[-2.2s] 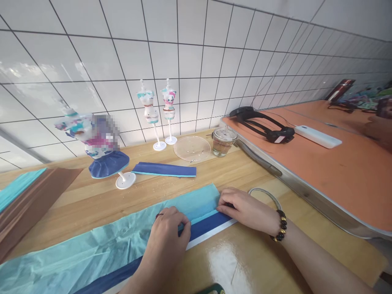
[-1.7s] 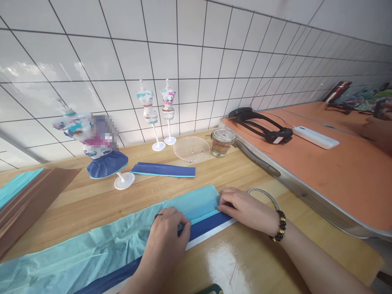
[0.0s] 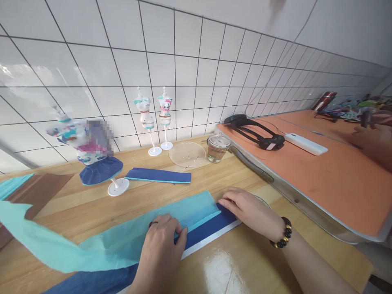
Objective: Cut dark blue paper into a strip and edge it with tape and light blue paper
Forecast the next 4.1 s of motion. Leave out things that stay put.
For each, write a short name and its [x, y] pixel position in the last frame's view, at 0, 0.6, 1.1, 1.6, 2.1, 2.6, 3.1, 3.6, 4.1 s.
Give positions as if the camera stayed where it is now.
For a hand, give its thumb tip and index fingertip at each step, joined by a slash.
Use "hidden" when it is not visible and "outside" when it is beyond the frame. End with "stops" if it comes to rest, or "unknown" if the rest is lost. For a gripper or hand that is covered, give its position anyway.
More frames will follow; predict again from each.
left hand: [180, 228]/[178, 239] [180, 229]/[178, 240] [180, 228]/[178, 240] [180, 229]/[179, 238] [180, 229]/[179, 238] [180, 229]/[179, 239] [180, 228]/[178, 239] [179, 229]/[179, 239] [155, 251]/[165, 243]
right hand: [219, 201]/[225, 211] [215, 209]/[223, 219] [215, 209]/[225, 217] [204, 231]/[197, 228] [196, 252]/[192, 236] [201, 252]/[195, 235] [219, 242]/[208, 224] [197, 250]/[190, 231] [201, 251]/[195, 251]

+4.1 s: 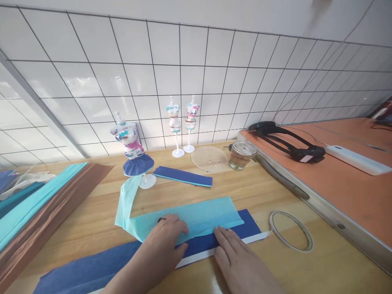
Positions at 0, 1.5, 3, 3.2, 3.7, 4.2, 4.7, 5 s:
light blue paper strip with folded edge: [153, 223] [148, 233] [139, 236] [137, 236] [134, 236] [129, 236] [132, 234] [133, 235]
left hand: [179, 243]/[188, 238] [141, 245]/[134, 255] [137, 248]/[137, 247] [137, 248]/[136, 248] [136, 247]/[135, 250] stops
right hand: [222, 254]/[216, 253] [210, 271]/[214, 257] outside/[147, 262] outside/[155, 262] [192, 291]/[184, 250] [214, 275]/[201, 239] [237, 237]/[229, 224] [230, 231]/[225, 224]

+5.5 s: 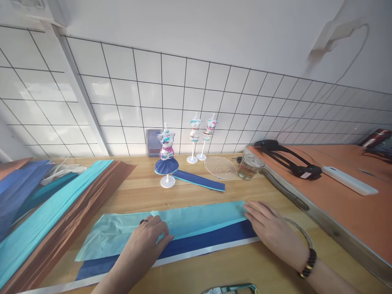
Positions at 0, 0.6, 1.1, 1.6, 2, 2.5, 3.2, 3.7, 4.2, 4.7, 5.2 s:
light blue paper strip with folded edge: [168, 224] [195, 223] [199, 221] [204, 218] [205, 218] [204, 219] [204, 218] [203, 218] [202, 218] [205, 219] [206, 218]
left hand: [171, 235]/[168, 242] [167, 248]/[171, 249] [162, 253]/[167, 246] [143, 242]/[143, 249] [133, 245]/[130, 253] [133, 246]/[125, 253] [129, 246]/[121, 255] [128, 247]/[120, 255] [128, 247]/[121, 253] [124, 250]/[115, 256] [123, 252]/[112, 258]
right hand: [251, 222]/[244, 219] [252, 221]/[238, 213] [196, 235]/[196, 241] [196, 232]/[199, 240] [196, 230]/[198, 239] [195, 231]/[199, 240] [196, 232]/[200, 240] [196, 231]/[201, 239] [196, 230]/[201, 239] [195, 233]/[201, 240] [194, 233]/[201, 240]

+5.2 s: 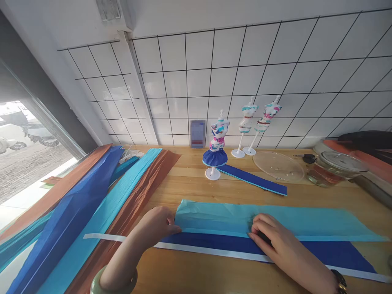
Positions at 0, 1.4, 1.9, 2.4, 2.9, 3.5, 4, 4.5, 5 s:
light blue paper strip with folded edge: [267, 221] [258, 219] [262, 219] [267, 224] [270, 225] [267, 223] [258, 220] [255, 221] [254, 220]
left hand: [179, 228]/[171, 229] outside/[240, 234] outside/[232, 235] outside/[211, 230] [190, 272]/[187, 226] outside/[230, 232] [244, 284]/[234, 229] [242, 277]/[238, 229] [241, 274]/[241, 230]
right hand: [250, 233]/[258, 243] [244, 240]/[236, 238] [245, 242]/[233, 236] [248, 243]/[231, 236] [250, 243]/[233, 240] [245, 245]/[234, 236] [256, 245]/[244, 235] [274, 249]/[260, 238] [299, 243]/[281, 240]

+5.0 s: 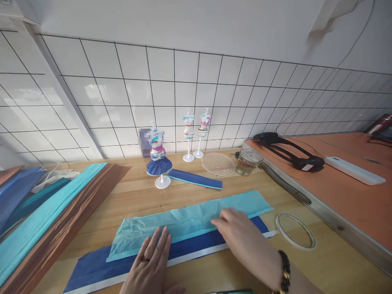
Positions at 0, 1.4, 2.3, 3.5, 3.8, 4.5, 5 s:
right hand: [225, 230]/[213, 232] [210, 234]/[199, 229] [212, 263]/[198, 239] [214, 256]/[207, 234] [215, 255]/[209, 234] [220, 250]/[216, 232] [210, 265]/[201, 243]

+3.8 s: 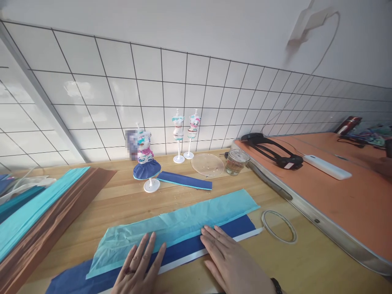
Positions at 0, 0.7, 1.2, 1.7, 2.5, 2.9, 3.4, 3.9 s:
right hand: [204, 259]/[198, 238] [209, 254]/[205, 235] [199, 270]/[190, 248] outside/[178, 267] [203, 280]/[198, 254] [228, 259]/[224, 238] [247, 236]/[245, 222] [253, 223]/[255, 218]

